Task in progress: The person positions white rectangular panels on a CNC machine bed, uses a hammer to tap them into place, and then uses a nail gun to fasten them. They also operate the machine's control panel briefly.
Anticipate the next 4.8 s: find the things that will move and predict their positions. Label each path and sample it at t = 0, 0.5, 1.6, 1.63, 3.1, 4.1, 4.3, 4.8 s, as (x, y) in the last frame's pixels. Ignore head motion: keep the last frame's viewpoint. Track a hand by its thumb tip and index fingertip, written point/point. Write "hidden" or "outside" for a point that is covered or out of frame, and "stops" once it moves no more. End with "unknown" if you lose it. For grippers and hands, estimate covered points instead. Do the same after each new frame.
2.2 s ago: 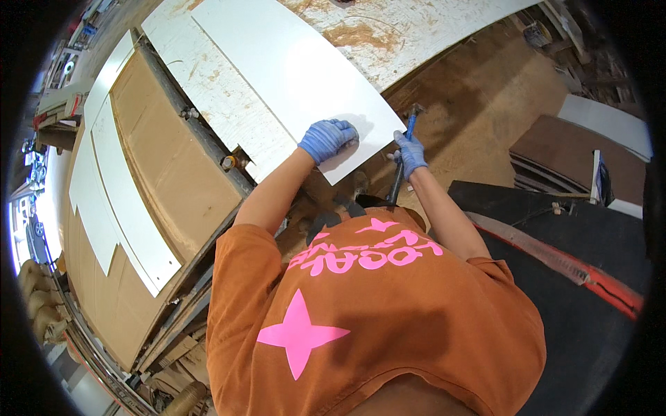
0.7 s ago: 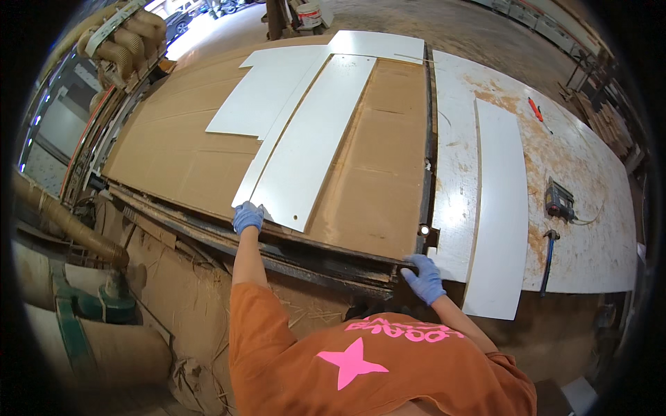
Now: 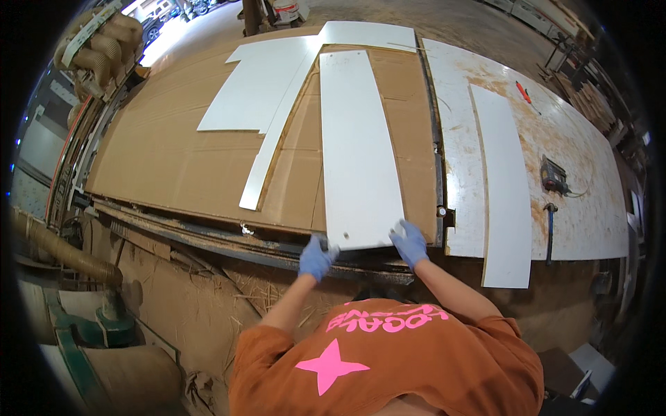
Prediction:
plain white rectangular panel: (506, 179) (506, 179) (506, 179) (506, 179) (504, 193) (503, 185) stops
white panel with drilled holes: (357, 144) (372, 182) (556, 252) (556, 257) (586, 239) stops
left hand: (336, 248)/(325, 244) (351, 247)/(347, 248) (533, 269)/(522, 262) (536, 270)/(525, 262) (487, 223)/(483, 204) stops
right hand: (390, 236)/(403, 224) (406, 263)/(408, 263) (534, 311)/(531, 309) (535, 313)/(531, 311) (495, 278)/(497, 278) stops

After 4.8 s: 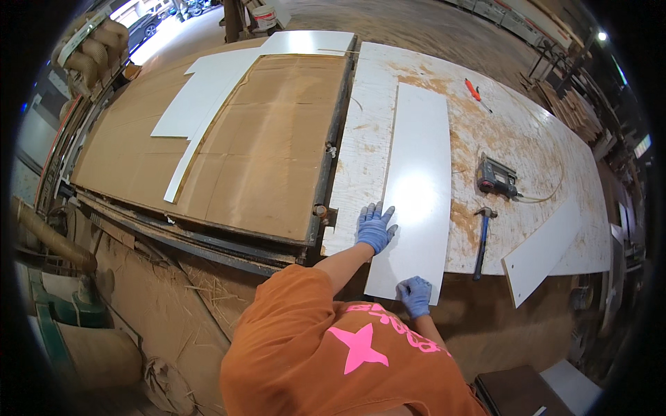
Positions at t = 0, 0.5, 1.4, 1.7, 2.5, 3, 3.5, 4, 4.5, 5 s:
L-shaped white offcut: (251, 59) (251, 59) (251, 59) (251, 59) (251, 60) (271, 48) hidden hidden hidden hidden
left hand: (395, 226)/(391, 206) (396, 227)/(392, 208) (397, 224)/(393, 205) (390, 227)/(386, 207) (187, 201)/(171, 197) (218, 154)/(204, 145) (379, 237)/(382, 210) (405, 251)/(397, 227) (404, 244)/(397, 223) (403, 241)/(395, 220)
right hand: (399, 286)/(402, 285) (400, 284)/(405, 283) (401, 284)/(404, 284) (405, 281)/(407, 282) (417, 299)/(418, 298) (411, 298)/(413, 300) (414, 296)/(416, 295) (413, 287)/(417, 288) (415, 282)/(419, 282) (411, 284)/(416, 282)

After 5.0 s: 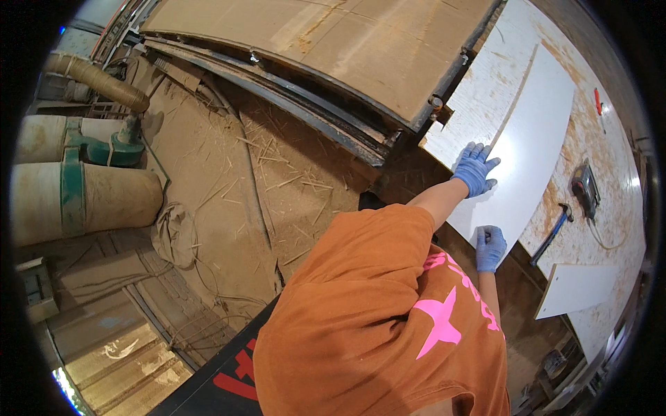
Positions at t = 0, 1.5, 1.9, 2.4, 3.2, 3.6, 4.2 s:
plain white rectangular panel: (526, 151) (529, 151) (530, 149) (523, 140) (435, 125) (477, 131) (458, 107)
left hand: (495, 183)/(498, 159) (486, 176)/(491, 153) (485, 178)/(490, 155) (482, 148)/(470, 123) (400, 32)/(387, 26) (497, 137)/(508, 125) (512, 185)/(518, 161)
right hand: (480, 229)/(484, 231) (473, 224)/(476, 225) (478, 238)/(482, 239) (479, 234)/(474, 230) (459, 187)/(451, 180) (464, 179)/(456, 173) (517, 219)/(517, 221)

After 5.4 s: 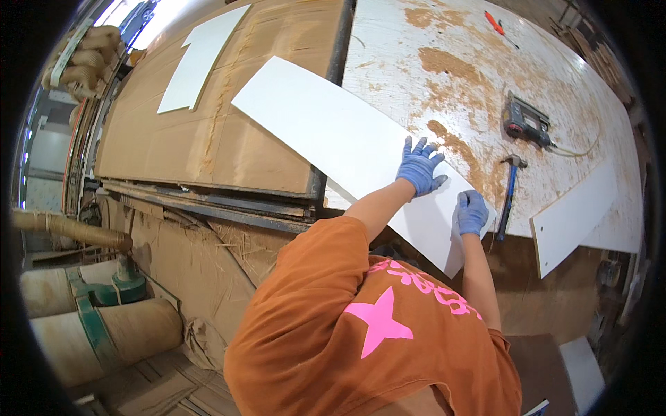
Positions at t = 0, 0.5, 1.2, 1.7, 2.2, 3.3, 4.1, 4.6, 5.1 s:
plain white rectangular panel: (356, 148) (355, 149) (380, 161) (381, 164) (386, 163) (366, 158) (361, 149) (376, 158) (375, 161)

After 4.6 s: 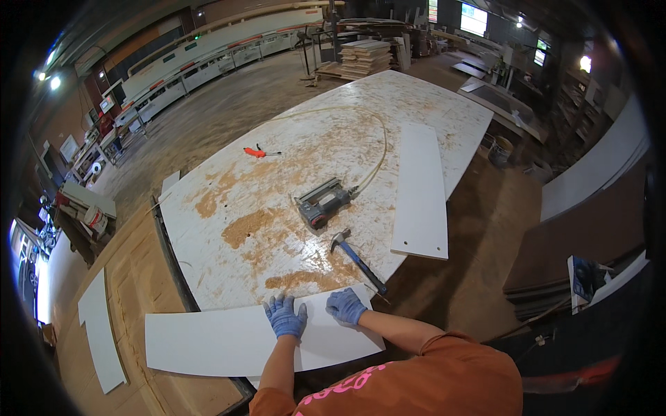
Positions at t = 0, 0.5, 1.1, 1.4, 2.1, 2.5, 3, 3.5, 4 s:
right hand: (328, 308)/(332, 307) (328, 307)/(333, 308) (329, 308)/(332, 306) (328, 305)/(332, 304) (331, 308)/(335, 306) (358, 284)/(361, 285) (345, 321)/(348, 314) (344, 330)/(346, 328) (347, 319)/(350, 319)

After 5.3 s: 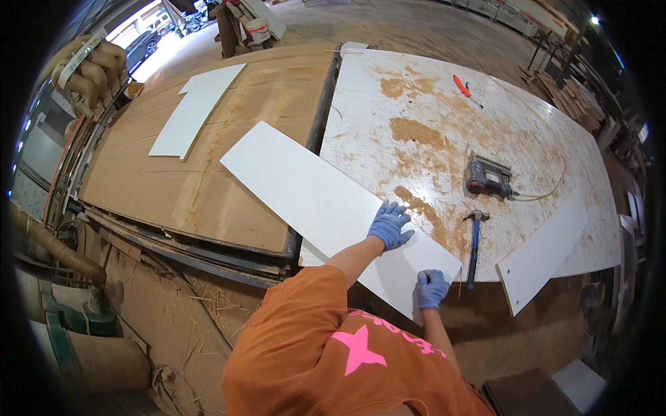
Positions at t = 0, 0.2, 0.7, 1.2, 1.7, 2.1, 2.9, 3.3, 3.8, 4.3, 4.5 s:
right hand: (420, 273)/(423, 274) (418, 277)/(421, 277) (416, 276)/(419, 276) (417, 276)/(419, 276) (420, 276)/(423, 276) (421, 275)/(426, 276) (421, 276)/(425, 277) (422, 273)/(426, 275) (420, 276)/(423, 277) (431, 279)/(433, 281) (463, 295)/(455, 300)

